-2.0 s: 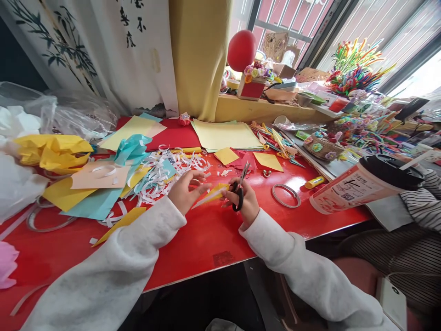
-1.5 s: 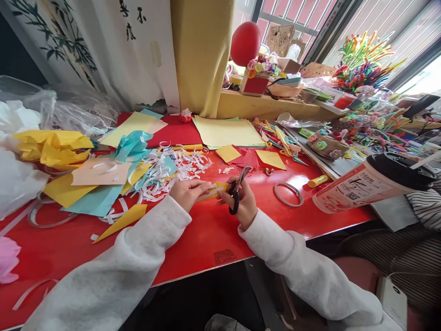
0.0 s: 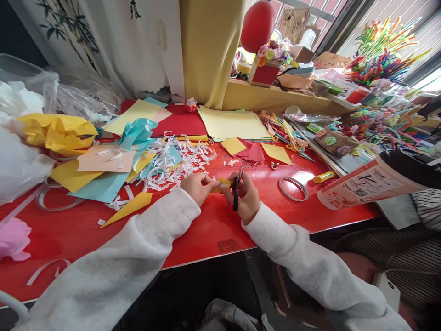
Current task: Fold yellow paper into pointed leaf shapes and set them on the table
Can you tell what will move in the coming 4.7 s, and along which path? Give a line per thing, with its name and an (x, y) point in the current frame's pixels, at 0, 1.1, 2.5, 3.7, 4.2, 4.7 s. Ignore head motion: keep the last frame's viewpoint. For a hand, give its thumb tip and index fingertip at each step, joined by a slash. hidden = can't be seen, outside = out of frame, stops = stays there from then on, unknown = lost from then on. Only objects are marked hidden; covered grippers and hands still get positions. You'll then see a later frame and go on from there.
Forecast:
folded yellow paper leaf with white tape: (223, 185) (224, 184) (212, 203) stops
black-handled scissors: (237, 190) (234, 191) (229, 182) (256, 177) (269, 184) (278, 199)
left hand: (221, 181)/(212, 187) (218, 182)/(210, 189) (209, 167)/(211, 160) (190, 162)/(188, 166) stops
right hand: (222, 193)/(230, 180) (224, 190)/(232, 179) (233, 186)/(230, 165) (240, 179)/(247, 161) (250, 186)/(257, 166) (270, 205)/(267, 187)

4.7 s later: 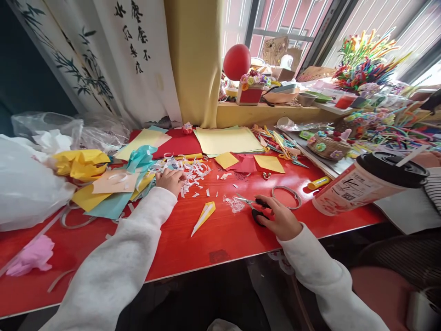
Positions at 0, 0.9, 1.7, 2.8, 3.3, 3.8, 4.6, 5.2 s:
thin roll of white tape: (285, 197) (285, 198) (196, 168) (204, 183) (201, 193) (195, 185) (196, 191) (192, 184)
left hand: (185, 181)/(185, 180) (164, 168)/(167, 156) (182, 166)/(184, 167) (191, 180)/(193, 169) (196, 191)/(203, 177) (190, 178)/(193, 164) (192, 181)/(199, 175) (188, 175)/(188, 166)
right hand: (260, 214)/(256, 198) (283, 204)/(285, 202) (209, 169)/(205, 157) (209, 171)/(209, 181) (199, 190)/(207, 200) (196, 191)/(198, 172) (202, 183)/(192, 193) (202, 188)/(193, 189)

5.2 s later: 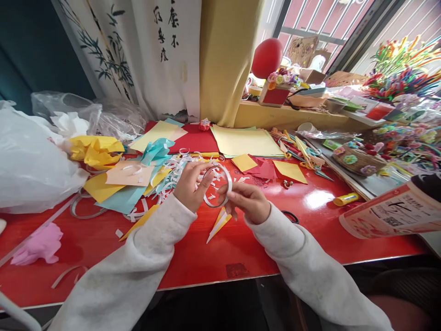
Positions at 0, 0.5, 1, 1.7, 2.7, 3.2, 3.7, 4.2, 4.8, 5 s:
thin roll of white tape: (216, 186) (231, 180) (224, 182) (224, 180) (228, 177) (227, 181) (230, 178) (231, 181) stops
left hand: (213, 176)/(212, 165) (225, 195)/(226, 192) (226, 195)/(222, 184) (221, 193)/(222, 187) (228, 197)/(229, 177) (230, 200)/(232, 188) (226, 197)/(226, 186) (223, 189)/(225, 184) (221, 190)/(222, 188) (221, 189)/(221, 186)
right hand: (230, 193)/(219, 192) (241, 177)/(232, 172) (231, 184)/(225, 183) (230, 186)/(224, 188) (240, 176)/(236, 177) (232, 185)/(223, 181) (235, 182)/(227, 181) (225, 198)/(222, 196) stops

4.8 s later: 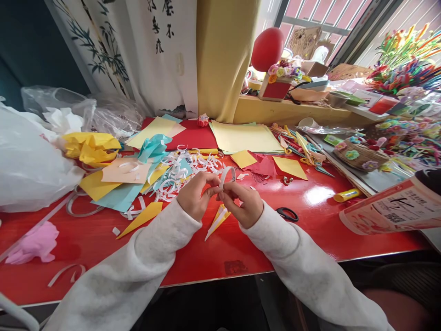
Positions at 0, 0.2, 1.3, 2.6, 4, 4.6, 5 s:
left hand: (219, 187)/(219, 185) (219, 186)/(218, 183) (218, 188)/(218, 186) (223, 191)/(219, 191) (215, 186)/(216, 184) (218, 186)/(220, 183) (212, 182)/(214, 181)
right hand: (223, 196)/(219, 196) (223, 196)/(219, 194) (223, 197)/(219, 196) (227, 191)/(221, 190) (226, 190)/(223, 188) (224, 189)/(219, 180) (222, 192)/(215, 177)

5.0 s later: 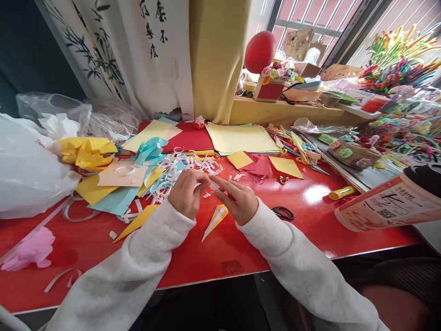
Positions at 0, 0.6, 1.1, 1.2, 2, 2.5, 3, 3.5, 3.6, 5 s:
folded yellow paper leaf with white tape: (217, 218) (217, 218) (217, 218) (217, 218) (217, 218) (217, 218) (217, 203) (218, 188) stops
thin roll of white tape: (215, 183) (222, 185) (222, 189) (222, 189) (244, 182) (246, 183) stops
left hand: (207, 183)/(208, 182) (203, 177)/(205, 167) (215, 186)/(214, 189) (212, 184)/(213, 190) (215, 190)/(225, 188) (219, 194)/(218, 183) (219, 209)/(213, 203) (218, 189)/(218, 185) (219, 189)/(220, 184) (224, 194)/(219, 186)
right hand: (217, 193)/(210, 179) (220, 187)/(217, 185) (220, 192)/(213, 191) (219, 192)/(212, 192) (237, 187)/(232, 173) (236, 183)/(236, 184) (223, 194)/(226, 195) (225, 190)/(226, 192) (225, 189)/(226, 191) (222, 192)/(226, 193)

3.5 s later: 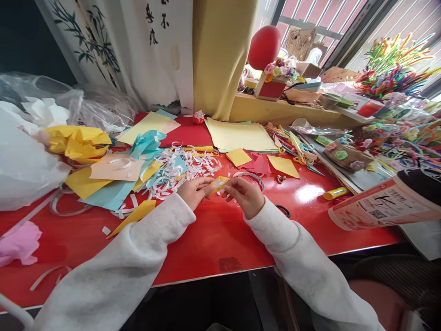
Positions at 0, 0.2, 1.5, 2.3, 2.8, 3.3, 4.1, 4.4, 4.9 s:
folded yellow paper leaf with white tape: (218, 185) (219, 184) (218, 186) (221, 189) (219, 199) (223, 197) (226, 191) stops
left hand: (218, 186)/(217, 182) (219, 186)/(220, 181) (225, 192)/(219, 183) (225, 192)/(219, 187) (223, 191)/(218, 191) (220, 185)/(216, 190) (217, 190)/(215, 188) stops
right hand: (225, 187)/(226, 190) (225, 187)/(226, 188) (222, 189)/(226, 190) (226, 187)/(227, 195) (220, 195)/(222, 194) (219, 197)/(221, 193) (227, 188)/(221, 192) (225, 190)/(221, 193) (224, 190)/(220, 193)

